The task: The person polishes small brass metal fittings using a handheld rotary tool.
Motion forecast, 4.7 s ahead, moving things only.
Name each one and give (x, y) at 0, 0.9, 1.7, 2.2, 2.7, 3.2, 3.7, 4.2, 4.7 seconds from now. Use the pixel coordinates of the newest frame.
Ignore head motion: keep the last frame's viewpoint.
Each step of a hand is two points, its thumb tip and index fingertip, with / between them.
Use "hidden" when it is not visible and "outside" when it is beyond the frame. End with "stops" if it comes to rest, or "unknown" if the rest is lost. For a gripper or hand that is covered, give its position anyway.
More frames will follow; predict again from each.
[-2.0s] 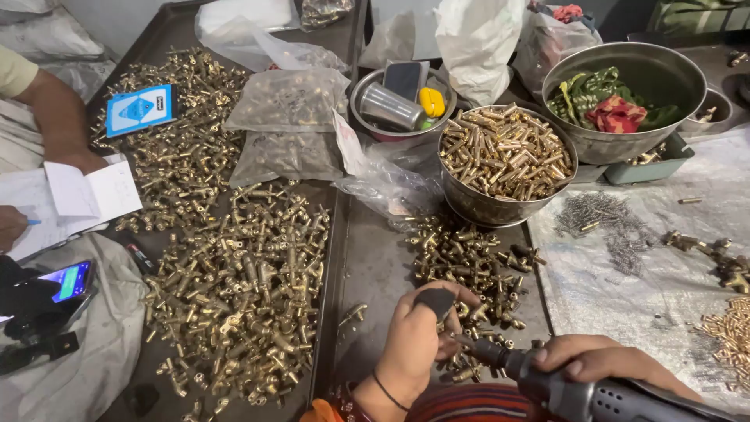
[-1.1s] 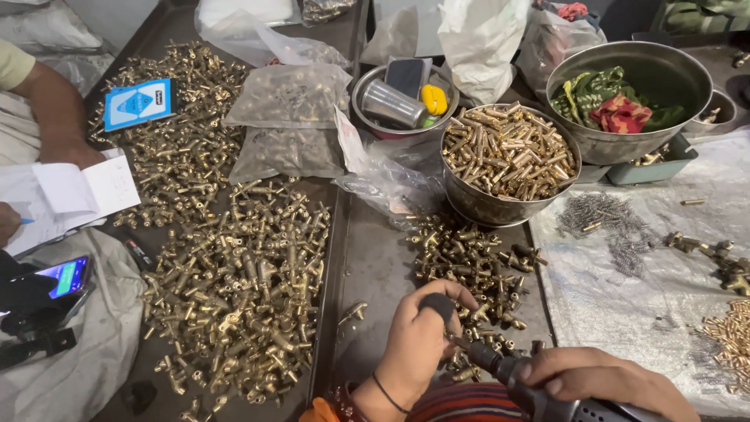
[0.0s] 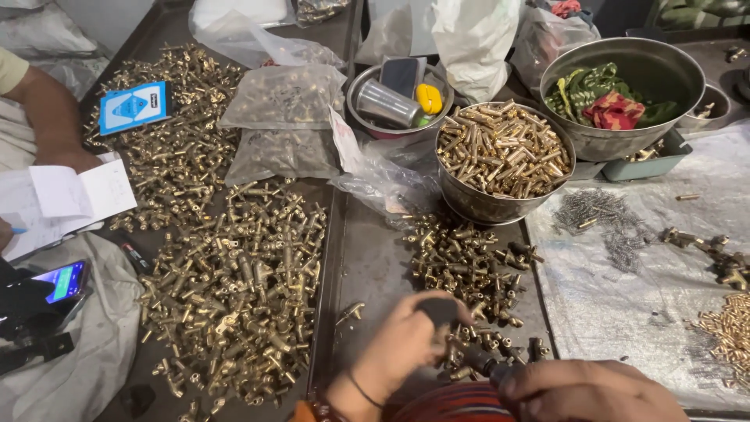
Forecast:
gray handheld rotary tool: (521, 382) (575, 410) (574, 404) (593, 384) (603, 384) (606, 385) (576, 388) (585, 378) (594, 394)
small brass fitting: (349, 313) (349, 313) (406, 305) (435, 331) (437, 327) (442, 336) hidden hidden hidden
left hand: (443, 309)/(466, 319) (294, 260)/(287, 227) (392, 309)/(398, 292) (436, 301)/(451, 320) (433, 291)/(457, 312) (425, 303)/(448, 313) (406, 280)/(427, 258) (398, 313)/(407, 296) (394, 342)/(395, 313)
right hand: (546, 415)/(545, 413) (562, 408)/(540, 389) (565, 402)/(536, 384) (537, 400)/(546, 346) (552, 393)/(553, 345) (571, 376)/(551, 361) (576, 381)/(539, 366) (574, 375)/(539, 355) (527, 409)/(533, 359)

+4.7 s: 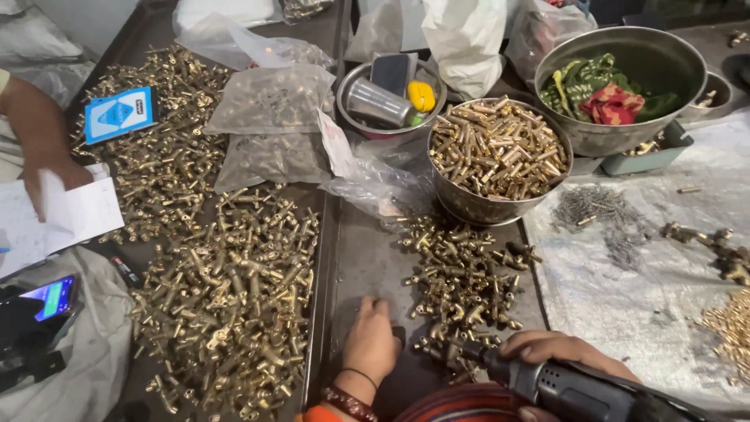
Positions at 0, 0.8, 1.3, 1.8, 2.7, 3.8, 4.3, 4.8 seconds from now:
gray handheld rotary tool: (586, 393) (673, 402) (649, 412) (663, 402) (664, 378) (623, 402) (631, 397) (645, 411)
small brass fitting: hidden (476, 306) (468, 328) (472, 320) (478, 311) hidden hidden hidden
small brass fitting: hidden hidden hidden hidden hidden hidden (425, 313) (449, 324)
left hand: (389, 341)/(390, 313) (462, 289)/(468, 290) (470, 299)/(486, 319) (468, 275)/(497, 298) (471, 279)/(490, 282) (401, 283)/(408, 251) (422, 282)/(436, 291) (455, 293)/(472, 320)
right hand: (520, 409)/(525, 359) (596, 405)/(619, 339) (578, 417)/(585, 361) (601, 413)/(602, 344) (613, 362)/(593, 328) (546, 398)/(556, 355) (564, 394)/(569, 343) (581, 417)/(576, 354)

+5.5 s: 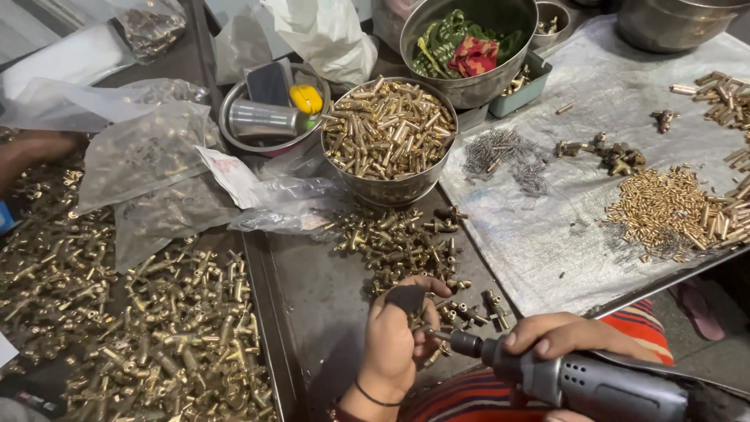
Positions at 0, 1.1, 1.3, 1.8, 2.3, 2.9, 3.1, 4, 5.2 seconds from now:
gray handheld rotary tool: (609, 389) (632, 406) (619, 395) (583, 392) (613, 357) (639, 360) (635, 346) (584, 292) (565, 323)
small brass fitting: (420, 327) (453, 318) (438, 322) hidden hidden hidden hidden hidden hidden
small brass fitting: hidden hidden hidden hidden (411, 302) (435, 311) (435, 320) (434, 322) hidden
left hand: (410, 285)/(442, 292) (461, 279)/(489, 298) (441, 298)/(466, 297) (359, 247)/(344, 226) (408, 275)/(421, 280) (431, 273)/(466, 298) (432, 282)/(463, 293) (424, 297)/(440, 283) (322, 277)/(307, 248)
right hand: (534, 405)/(542, 342) (605, 394)/(568, 384) (598, 388)/(556, 361) (579, 383)/(528, 370) (545, 375)/(550, 312) (583, 384)/(568, 318) (584, 370)/(563, 309) (558, 291)/(526, 282) (503, 357)/(499, 312)

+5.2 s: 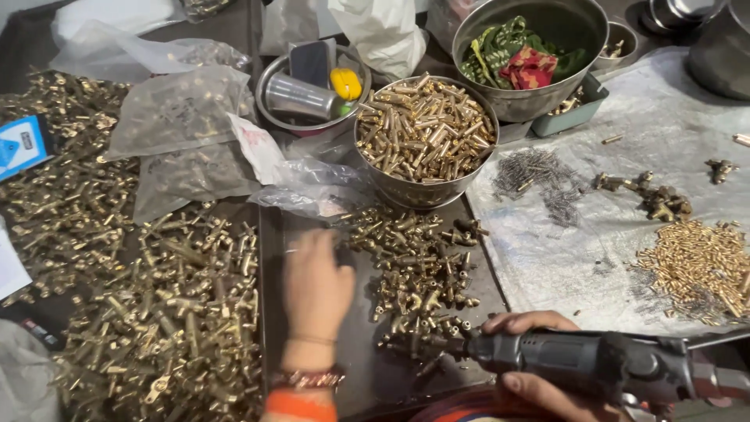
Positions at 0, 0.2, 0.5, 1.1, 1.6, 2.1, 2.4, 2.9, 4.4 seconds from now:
gray handheld rotary tool: (580, 360) (578, 362) (571, 351) (596, 372) (635, 385) (639, 388) (634, 384) (593, 374) (575, 384)
small brass fitting: hidden hidden (357, 264) (430, 318) (433, 321) (433, 332) (434, 338) hidden hidden
left hand: (339, 265)/(330, 234) (353, 265)/(346, 233) (353, 277)/(353, 254) (428, 286)/(450, 302) (421, 281)/(467, 307) (433, 289)/(469, 299) (436, 296)/(468, 308) (346, 258)/(345, 226) (344, 306)/(361, 281)
right hand: (508, 381)/(512, 335) (512, 377)/(519, 337) (506, 370)/(509, 324) (530, 384)/(536, 324) (566, 407)/(567, 340) (567, 408)/(569, 344) (560, 406)/(559, 343) (528, 391)/(529, 336) (520, 403)/(518, 351)

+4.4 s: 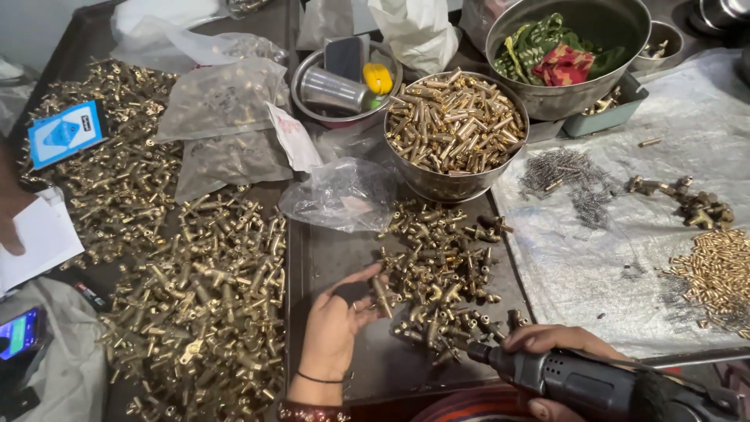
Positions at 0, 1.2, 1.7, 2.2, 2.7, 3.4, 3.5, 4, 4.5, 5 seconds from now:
gray handheld rotary tool: (588, 383) (583, 410) (588, 409) (599, 402) (635, 403) (645, 391) (630, 386) (614, 380) (622, 372) (632, 382)
small brass fitting: hidden hidden hidden (382, 298) (451, 325) hidden hidden hidden hidden hidden
small brass fitting: hidden hidden hidden hidden hidden hidden hidden (384, 252) (448, 310) (444, 310)
left hand: (358, 292)/(376, 269) (194, 320)/(171, 281) (350, 295)/(360, 264) (377, 314)/(384, 287) (452, 291)/(473, 319) (249, 257)/(241, 292) (246, 268)/(232, 248) (377, 270)/(393, 242) (451, 286)/(464, 306) (433, 262)/(473, 296)
right hand: (530, 398)/(530, 346) (521, 416)/(526, 369) (530, 417)/(538, 366) (534, 406)/(540, 355) (562, 412)/(564, 346) (576, 400)/(575, 342) (561, 395)/(561, 342) (547, 390)/(553, 339) (548, 379)/(554, 324) (563, 394)/(563, 331)

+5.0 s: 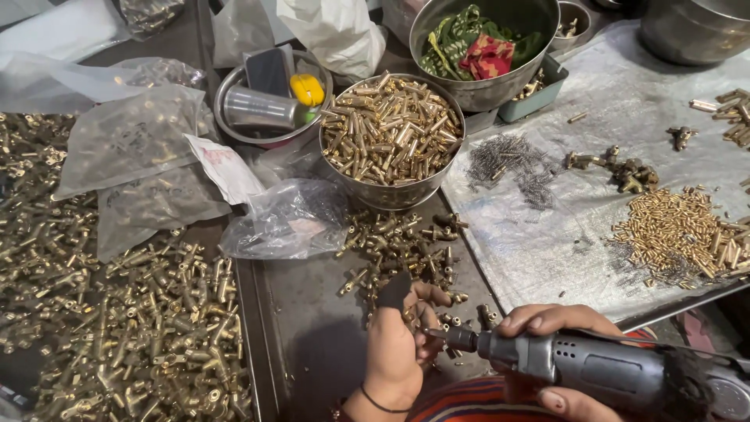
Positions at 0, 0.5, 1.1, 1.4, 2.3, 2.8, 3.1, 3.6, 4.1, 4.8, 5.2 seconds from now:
gray handheld rotary tool: (606, 369) (614, 357) (600, 364) (587, 361) (576, 386) (594, 370) (607, 368) (600, 408) (609, 416) (577, 408) (580, 393)
small brass fitting: (416, 325) (411, 325) (383, 320) hidden hidden hidden hidden hidden hidden hidden hidden
small brass fitting: hidden hidden hidden hidden (352, 277) (415, 330) (412, 324) (418, 332) (423, 346) hidden hidden
small brass fitting: hidden hidden hidden hidden hidden (309, 403) (309, 403) (309, 403) (309, 403) (301, 371) hidden
left hand: (397, 276)/(442, 304) (394, 286)/(429, 280) (373, 303)/(391, 300) (284, 311)/(269, 295) (348, 289)/(351, 268) (412, 299)/(435, 315) (402, 281)/(438, 311) (416, 294)/(445, 306) (424, 310)/(452, 320) (311, 404)/(310, 383) (182, 377)/(135, 352)
right hand: (544, 394)/(534, 328) (558, 381)/(543, 314) (538, 383)/(533, 323) (523, 381)/(520, 330) (512, 411)/(510, 354) (527, 396)/(522, 333) (546, 387)/(538, 326) (580, 401)/(536, 370) (570, 404)/(539, 374) outside/(510, 370) (519, 413)/(516, 359)

